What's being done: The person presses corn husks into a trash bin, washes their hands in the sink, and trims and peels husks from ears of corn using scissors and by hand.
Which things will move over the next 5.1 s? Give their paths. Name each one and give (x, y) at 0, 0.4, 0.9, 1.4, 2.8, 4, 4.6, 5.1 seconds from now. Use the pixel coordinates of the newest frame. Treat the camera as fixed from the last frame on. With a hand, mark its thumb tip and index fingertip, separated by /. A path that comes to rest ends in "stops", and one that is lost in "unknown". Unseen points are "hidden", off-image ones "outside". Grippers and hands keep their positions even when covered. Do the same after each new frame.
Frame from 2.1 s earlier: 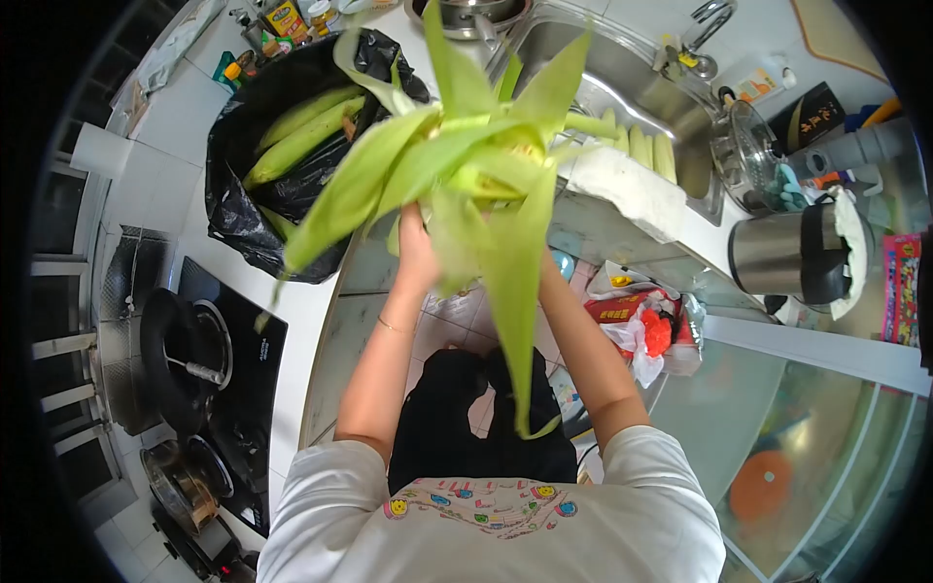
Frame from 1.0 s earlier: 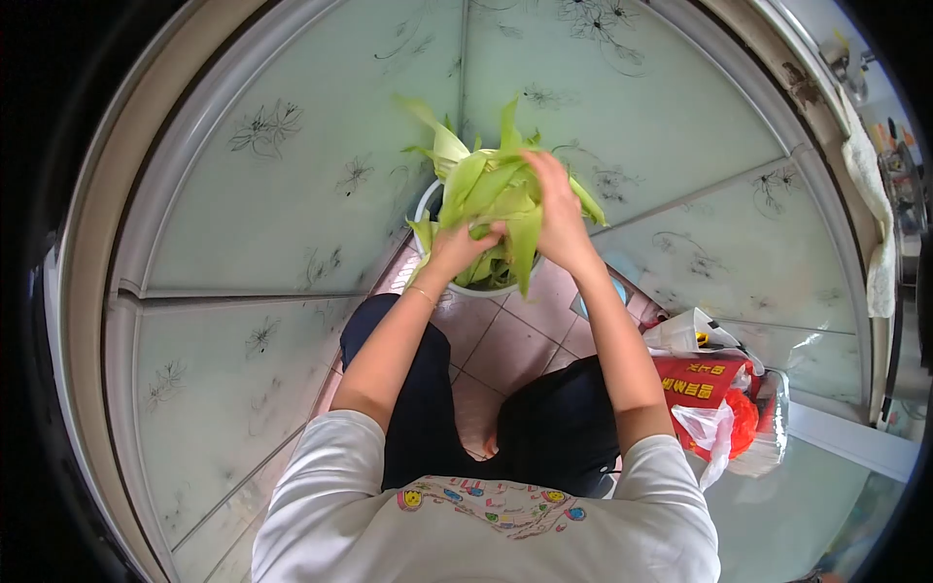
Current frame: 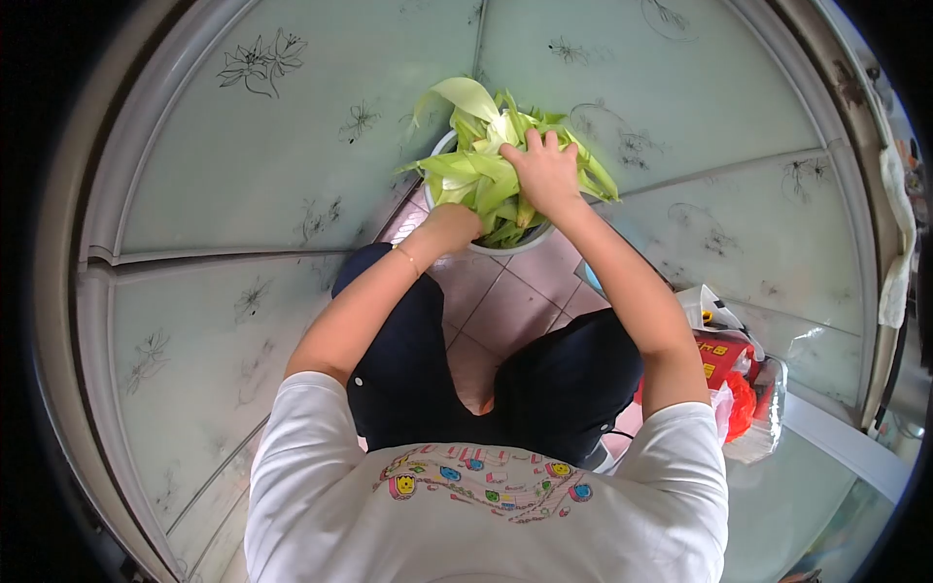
bunch of green corn husks: (499, 163) (492, 161) (490, 161) (493, 159) (494, 177) (502, 195) (531, 208) (560, 237)
round white trash bin: (493, 204) (493, 204) (493, 204) (493, 204) (494, 232) (489, 250) (519, 250) (523, 254)
black bin liner: (513, 238) (503, 238) (496, 237) (518, 233) (493, 257) (483, 270) (513, 274) (500, 280)
left hand: (466, 233)/(466, 236) (473, 228)/(474, 224) (480, 232)/(471, 229) (522, 234)/(521, 228) (463, 251)/(455, 238) (457, 268)/(454, 253) (480, 260)/(476, 251) (467, 246)/(471, 247)
right hand: (529, 166)/(512, 149) (519, 163)/(508, 149) (517, 157)/(506, 145) (517, 153)/(507, 139) (505, 215)/(491, 171) (494, 267)/(495, 259) (491, 228)/(481, 204) (523, 251)/(515, 244)

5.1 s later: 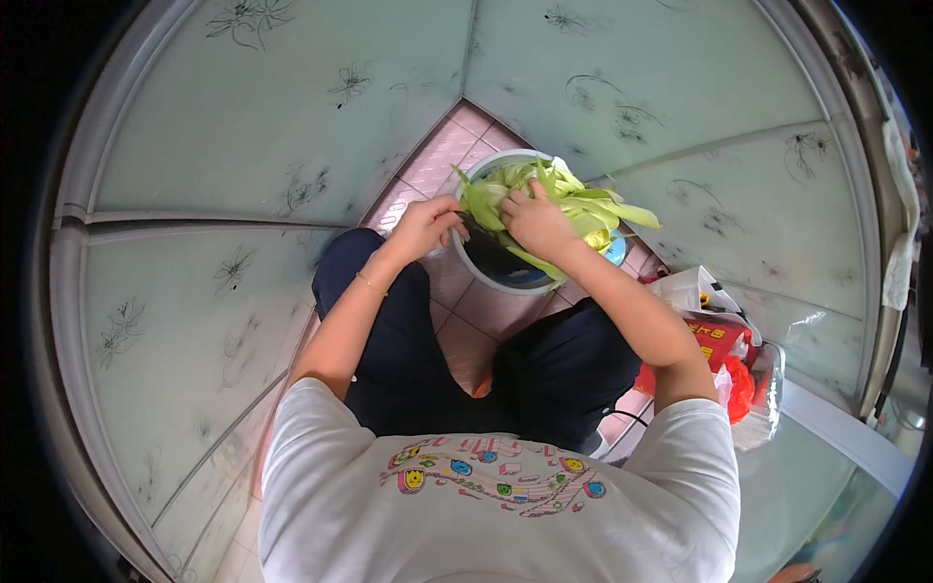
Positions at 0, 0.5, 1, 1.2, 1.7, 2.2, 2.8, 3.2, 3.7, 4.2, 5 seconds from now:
bunch of green corn husks: (554, 211) (547, 231) (539, 278) (536, 287) (515, 278) (522, 271) (522, 279) (507, 271) stops
round white trash bin: (516, 226) (508, 229) (511, 251) (517, 259) (541, 243) (543, 247) (543, 241) (536, 238) (520, 235) (515, 239) (511, 236)
black bin liner: (493, 254) (477, 256) (471, 262) (468, 251) (478, 235) (512, 195) (523, 206) (522, 208) (519, 208) (516, 202) (528, 188)
left hand: (458, 218)/(462, 218) (457, 224)/(463, 219) (461, 218)/(471, 210) (463, 217)/(474, 211) (476, 218)/(485, 211) (494, 189)/(489, 195) (493, 204)/(492, 205) (477, 196)/(475, 189) (475, 191)/(473, 185) (471, 200)/(471, 197) (441, 186)/(441, 180)
right hand: (516, 224)/(508, 217) (474, 197)/(485, 176) (515, 246)/(504, 236) (503, 276)/(494, 268) (470, 244)/(470, 238) (535, 201)/(528, 203) (529, 246)/(522, 226) (529, 217)/(524, 204) (525, 240)/(529, 237) (541, 232)/(542, 231) (559, 204)/(570, 205)

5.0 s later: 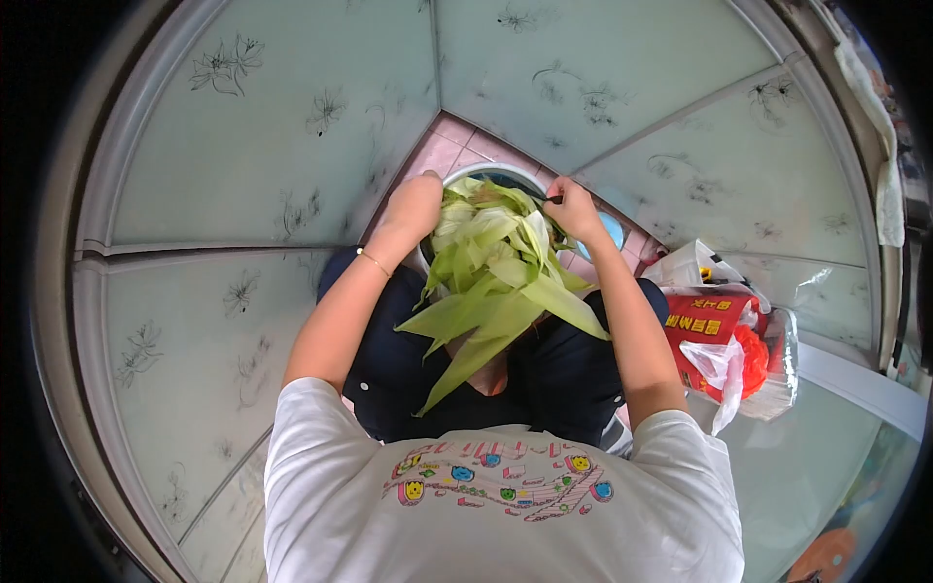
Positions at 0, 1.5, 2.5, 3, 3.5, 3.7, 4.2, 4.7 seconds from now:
bunch of green corn husks: (493, 255) (493, 255) (483, 188) (499, 188) (498, 189) (497, 182) (520, 182) (524, 172)
round white trash bin: (488, 230) (522, 195) stops
black bin liner: (510, 187) (488, 169) (506, 166) (502, 170) (495, 174) (500, 170) (517, 179) (518, 185)
left hand: (428, 196)/(427, 191) (399, 129)/(389, 138) (518, 180)/(522, 175) (501, 229)/(502, 160) (490, 172)/(505, 155) (498, 197)/(503, 188) (488, 234)/(501, 190) (472, 214)/(471, 208)
right hand: (544, 199)/(555, 198) (577, 169)/(564, 175) (566, 173)/(560, 169) (571, 190)/(577, 179) (525, 247)/(522, 247) (535, 253)/(530, 242) (584, 234)/(584, 221) (586, 212)/(591, 208)

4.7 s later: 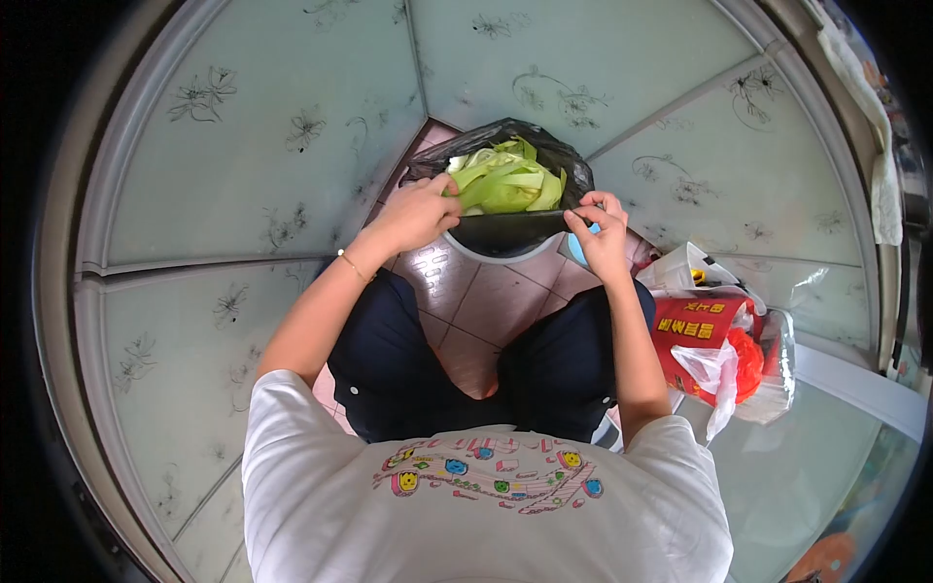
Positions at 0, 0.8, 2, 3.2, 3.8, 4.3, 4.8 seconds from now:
bunch of green corn husks: (504, 179) (490, 188) (488, 190) (491, 42) stops
black bin liner: (500, 192) (495, 181) (481, 27) stops
left hand: (453, 222)/(452, 216) (436, 238)/(428, 231) (452, 241)/(478, 191) unknown
right hand: (568, 217)/(573, 214) (476, 237)/(466, 223) (502, 229)/(489, 197) unknown

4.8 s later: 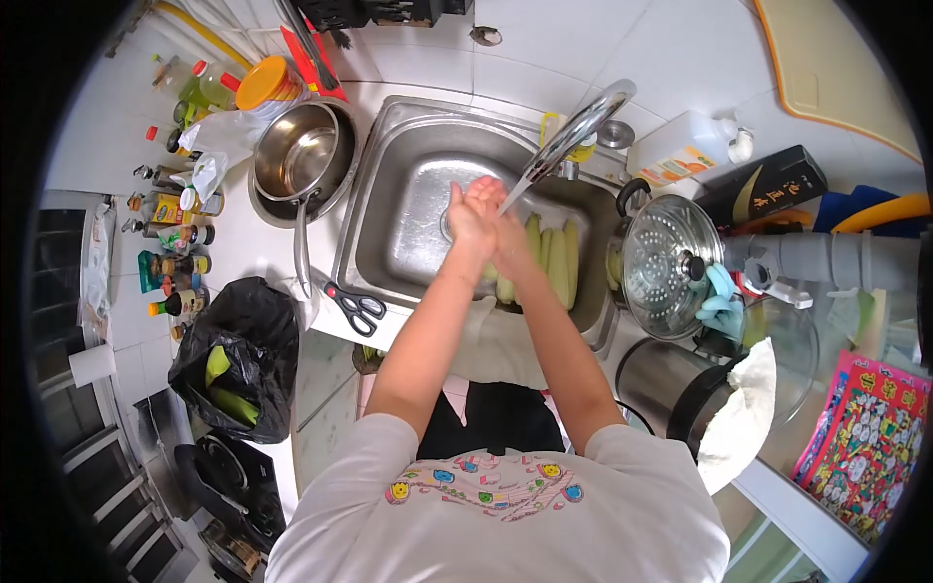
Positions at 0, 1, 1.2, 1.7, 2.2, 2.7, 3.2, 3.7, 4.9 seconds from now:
left hand: (463, 177)/(497, 172) (509, 208)/(489, 217) (458, 185)/(490, 200) (479, 230)/(476, 219) (486, 198)/(498, 214) (472, 186)/(483, 207) (457, 246)/(469, 237) (406, 289)/(403, 252) (234, 355)/(221, 343)
right hand: (489, 197)/(479, 191) (502, 195)/(459, 206) (485, 206)/(468, 204) (471, 192)/(466, 203) (525, 202)/(517, 204) (521, 179)/(509, 180) (458, 203)/(445, 215) (425, 215)/(407, 215) (252, 389)/(247, 385)

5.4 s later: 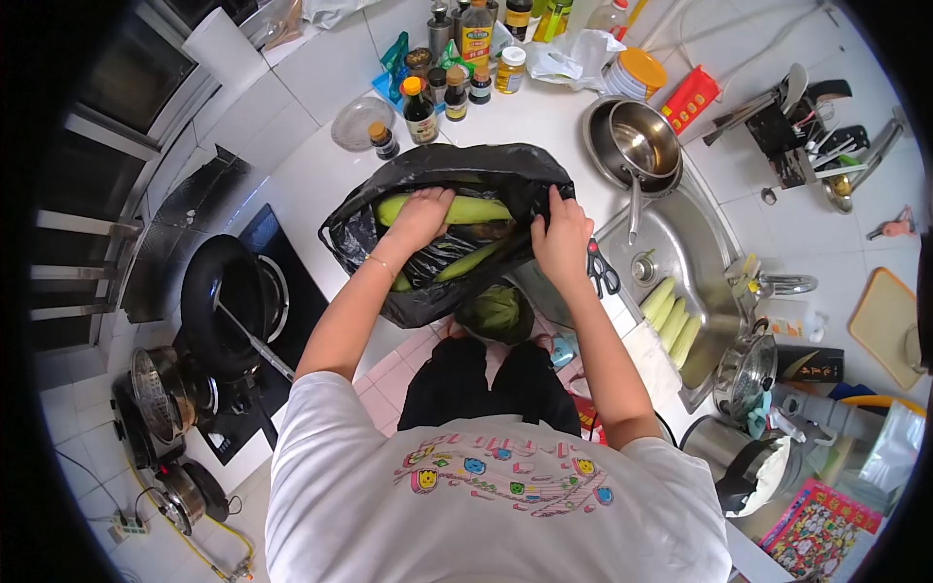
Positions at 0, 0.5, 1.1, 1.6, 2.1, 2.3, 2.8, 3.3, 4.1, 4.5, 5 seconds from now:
unhusked ear of corn: (445, 210) (454, 206) (774, 276) (739, 278) (706, 240) (703, 238) (703, 252) (686, 264) (654, 273) (643, 269) (651, 261)
black and red scissors: (599, 268) (599, 268) (599, 268) (607, 279) (614, 289) (656, 303) (718, 301) (703, 301) (670, 308) stops
left hand: (441, 221)/(450, 196) (440, 229)/(444, 184) (754, 298)/(768, 254) (744, 290)/(741, 261) (718, 254)/(708, 224) (715, 251)/(706, 225) (707, 267)/(703, 236) (682, 273)/(693, 249) (649, 285)/(654, 264) (643, 282)/(648, 262) (657, 272)/(656, 243)
right hand: (542, 218)/(555, 188) (556, 227)/(551, 201) (701, 290)/(700, 284) (597, 293)/(598, 290) (625, 310)/(628, 301) (659, 320)/(656, 317) (718, 311)/(707, 310) (704, 311)/(694, 312) (667, 324)/(667, 333) (667, 317)/(668, 328) (665, 326)/(669, 336)

